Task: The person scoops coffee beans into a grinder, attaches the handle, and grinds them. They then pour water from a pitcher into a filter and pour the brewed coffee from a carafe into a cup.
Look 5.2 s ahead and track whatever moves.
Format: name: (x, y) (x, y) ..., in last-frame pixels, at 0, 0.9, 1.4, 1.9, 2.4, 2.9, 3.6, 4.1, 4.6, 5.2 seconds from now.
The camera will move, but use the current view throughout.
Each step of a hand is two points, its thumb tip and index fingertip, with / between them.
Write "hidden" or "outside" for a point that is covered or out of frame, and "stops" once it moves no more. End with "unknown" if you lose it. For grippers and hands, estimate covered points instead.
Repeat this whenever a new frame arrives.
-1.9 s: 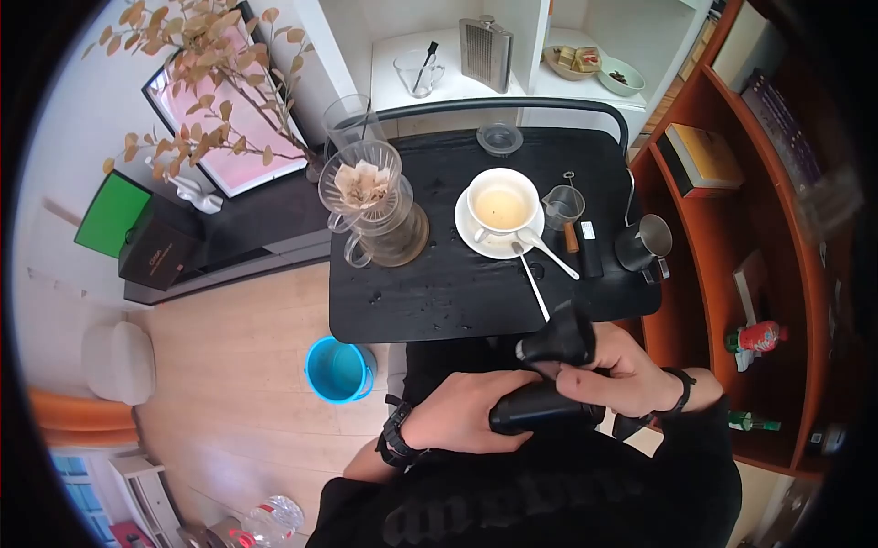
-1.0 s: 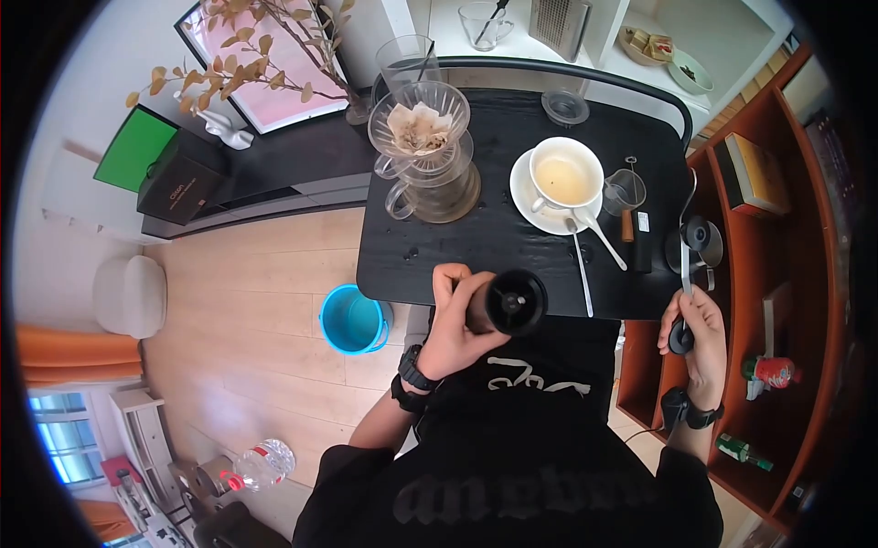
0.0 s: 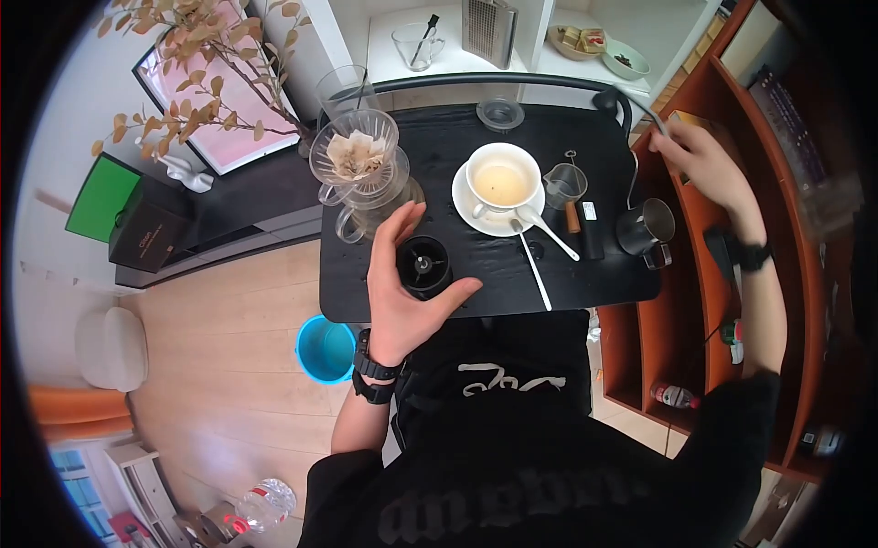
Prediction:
grinder crank handle with lid and black knob: (648, 115) (566, 125) (579, 141) stops
left hand: (468, 276)/(408, 200) (458, 253)/(431, 216) stops
right hand: (660, 137)/(658, 149) (586, 147)/(589, 147) (598, 134)/(594, 128) (588, 225)/(592, 230) (590, 230)/(594, 233) (584, 249)/(577, 248) (686, 241)/(688, 227) (615, 250)/(621, 229) (594, 250)/(607, 225) (598, 248)/(608, 221)

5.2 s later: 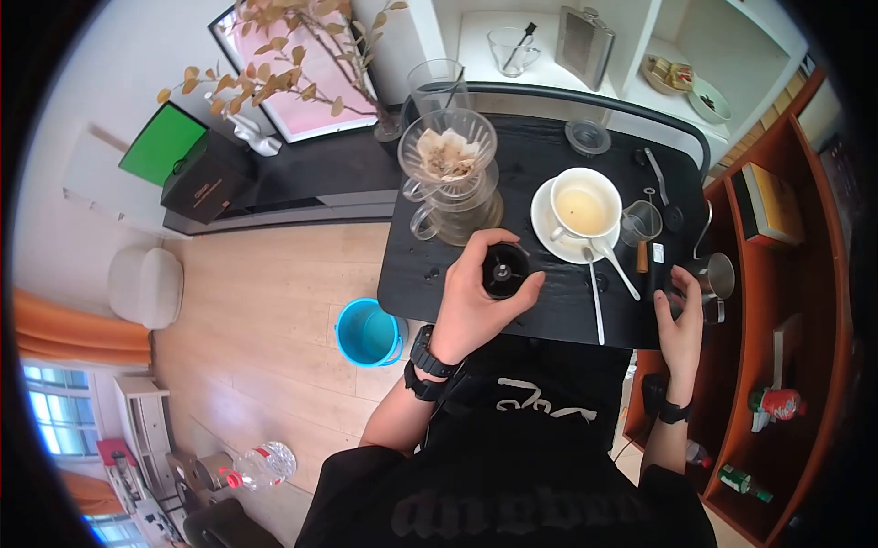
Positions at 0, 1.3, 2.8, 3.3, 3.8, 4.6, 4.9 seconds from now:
clear coffee bean container: (439, 88) (439, 88) (245, 115) (444, 389) (494, 389) (449, 365) (455, 361)
black long-handled scoop: (454, 88) (454, 88) (245, 119) (433, 376) (493, 387) (569, 318) (570, 265)
left hand: (536, 280)/(515, 242) outside/(423, 1) (220, 137)/(171, 66) (483, 405)/(409, 350) (515, 411)/(487, 339) (488, 389)/(405, 315) (490, 390)/(415, 309)
right hand: (661, 294)/(676, 268) (692, 331)/(709, 303) (693, 335)/(699, 316) (559, 427)/(569, 344) (521, 413)/(514, 399) (666, 312)/(642, 313) (652, 311)/(642, 293)

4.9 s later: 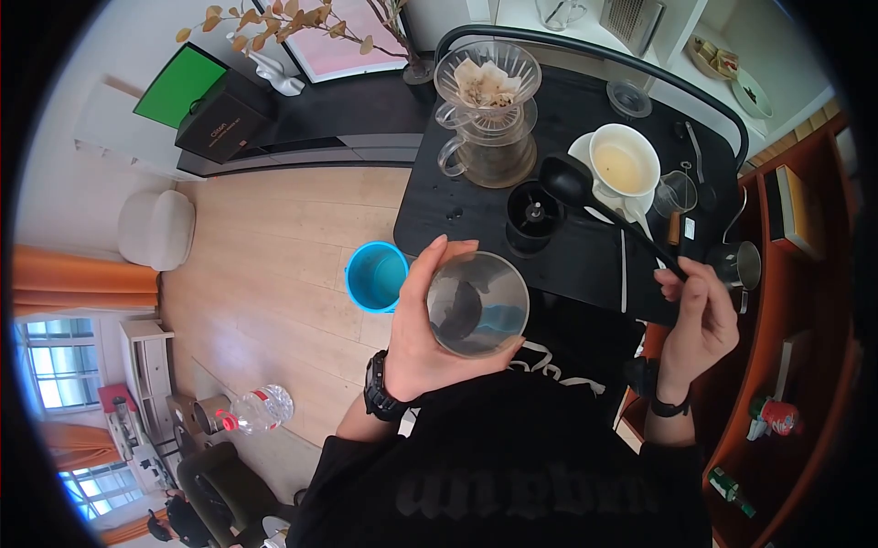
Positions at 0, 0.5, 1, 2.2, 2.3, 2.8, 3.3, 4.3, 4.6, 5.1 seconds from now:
clear coffee bean container: (476, 304) (474, 302) hidden (490, 312) (489, 311) (475, 310) (485, 313) (503, 317) (488, 311) (497, 318)
black long-handled scoop: (610, 215) (580, 243) (577, 245) hidden hidden (632, 231) (577, 245) (546, 318) (578, 248) (540, 341)
right hand: (692, 278)/(682, 258) (640, 298)/(653, 282) (636, 303)/(651, 289) (526, 370)/(523, 356) (532, 374)/(527, 362) (717, 308)/(695, 287) (640, 347)/(647, 321) (658, 299)/(632, 306) (657, 345)/(659, 314) (614, 379)/(614, 365)

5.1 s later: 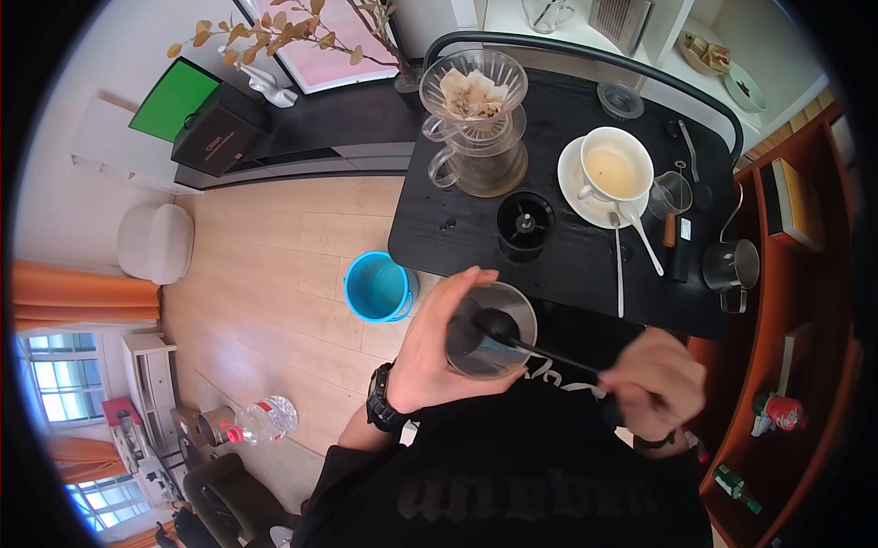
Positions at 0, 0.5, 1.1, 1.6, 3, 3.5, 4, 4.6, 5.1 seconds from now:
grinder crank handle with lid and black knob: (691, 153) (691, 153) (691, 153) (691, 153) (692, 154) (726, 56) (591, 239) (581, 249) (581, 251)
clear coffee bean container: (490, 330) (463, 351) (333, 47) (473, 41) stops
black long-handled scoop: (535, 351) (471, 340) (326, 46) (459, 40) hidden hidden hidden hidden hidden
left hand: (516, 368)/(475, 269) (486, 405)/(456, 277) outside (486, 35)/outside (437, 364)/(432, 363) (455, 286)/(453, 273) (515, 205)/(542, 187) (541, 204)/(552, 218) (537, 221)/(547, 194)
right hand: (607, 391)/(607, 376) (571, 395)/(564, 364) (672, 377)/(670, 364) (698, 396)/(697, 385) (688, 138)/(699, 134) (766, 79)/(752, 74) (639, 258)/(625, 255) (619, 273)/(610, 267) (636, 295)/(621, 264)

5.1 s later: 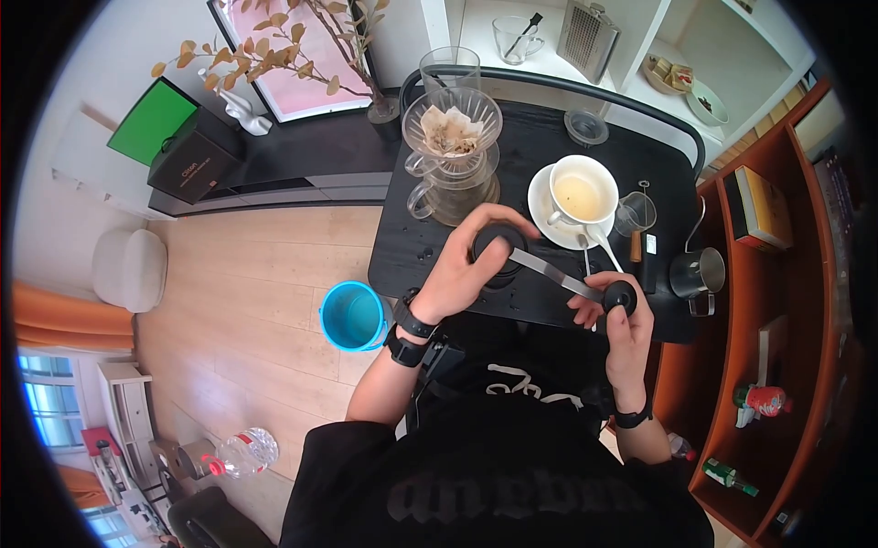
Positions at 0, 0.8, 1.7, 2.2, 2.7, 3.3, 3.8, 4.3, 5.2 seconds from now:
black hand coffee grinder body: (498, 260) (530, 306) (476, 299) (529, 330) (527, 306) (519, 348) (542, 316) (517, 336) (529, 343)
grinder crank handle with lid and black knob: (553, 273) (578, 342) (550, 337) (591, 381) (582, 366) (588, 379) (628, 303) (603, 301) (621, 359)
left hand: (513, 248)/(521, 222) (529, 340)/(527, 290) (487, 343)/(478, 290) (521, 360)/(528, 311) (529, 338)/(526, 287) (530, 373)/(554, 325) (523, 331)/(535, 293) (466, 285)/(495, 293) (473, 301)/(495, 303)
right hand: (606, 308)/(591, 282) (580, 418)/(583, 377) (590, 407)/(602, 377) (589, 466)/(598, 427) (593, 453)/(603, 419) (595, 413)/(609, 360) (630, 339)/(642, 286) (631, 270)/(648, 251) (621, 372)/(646, 355)

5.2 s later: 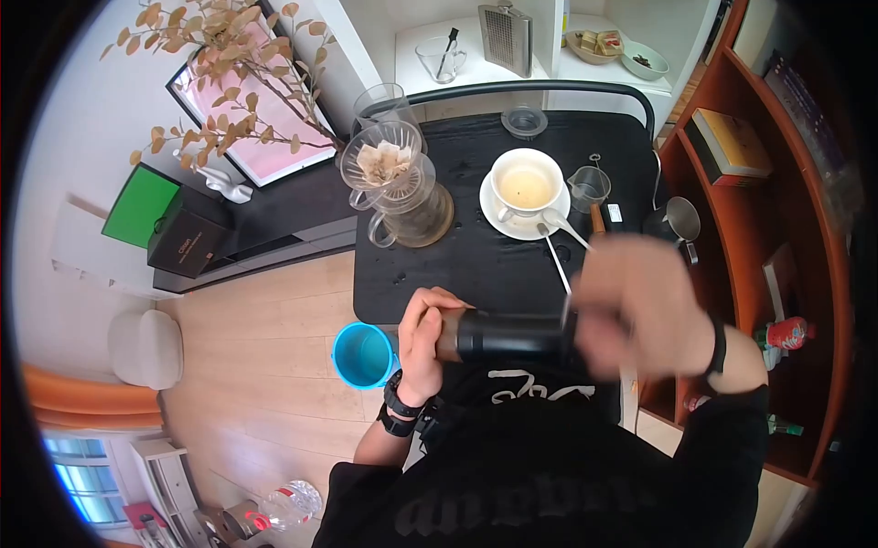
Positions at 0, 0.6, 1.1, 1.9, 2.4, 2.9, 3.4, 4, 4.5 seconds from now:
black hand coffee grinder body: (501, 337) (496, 336) (494, 333) (483, 366) (502, 368) (509, 361) (497, 361) (454, 386) (508, 363)
grinder crank handle with lid and black knob: (572, 326) (567, 291) (558, 358) (568, 317) (574, 306) (582, 306) (578, 304) (551, 361) (574, 338)
left hand: (426, 305)/(452, 305) (420, 305)/(448, 307) (416, 302)/(440, 303) (402, 317)/(441, 322) (423, 317)/(461, 325) (426, 307)/(462, 316) (425, 304)/(460, 315) (396, 313)/(434, 330) (429, 314)/(460, 320)
right hand: (560, 336)/(583, 313) (562, 287)/(579, 278) (566, 362)/(585, 346) (580, 255)/(597, 250) (576, 244)/(597, 239) (580, 249)/(602, 244) (581, 255)/(605, 251) (594, 301)/(607, 300) (579, 325)/(596, 313)

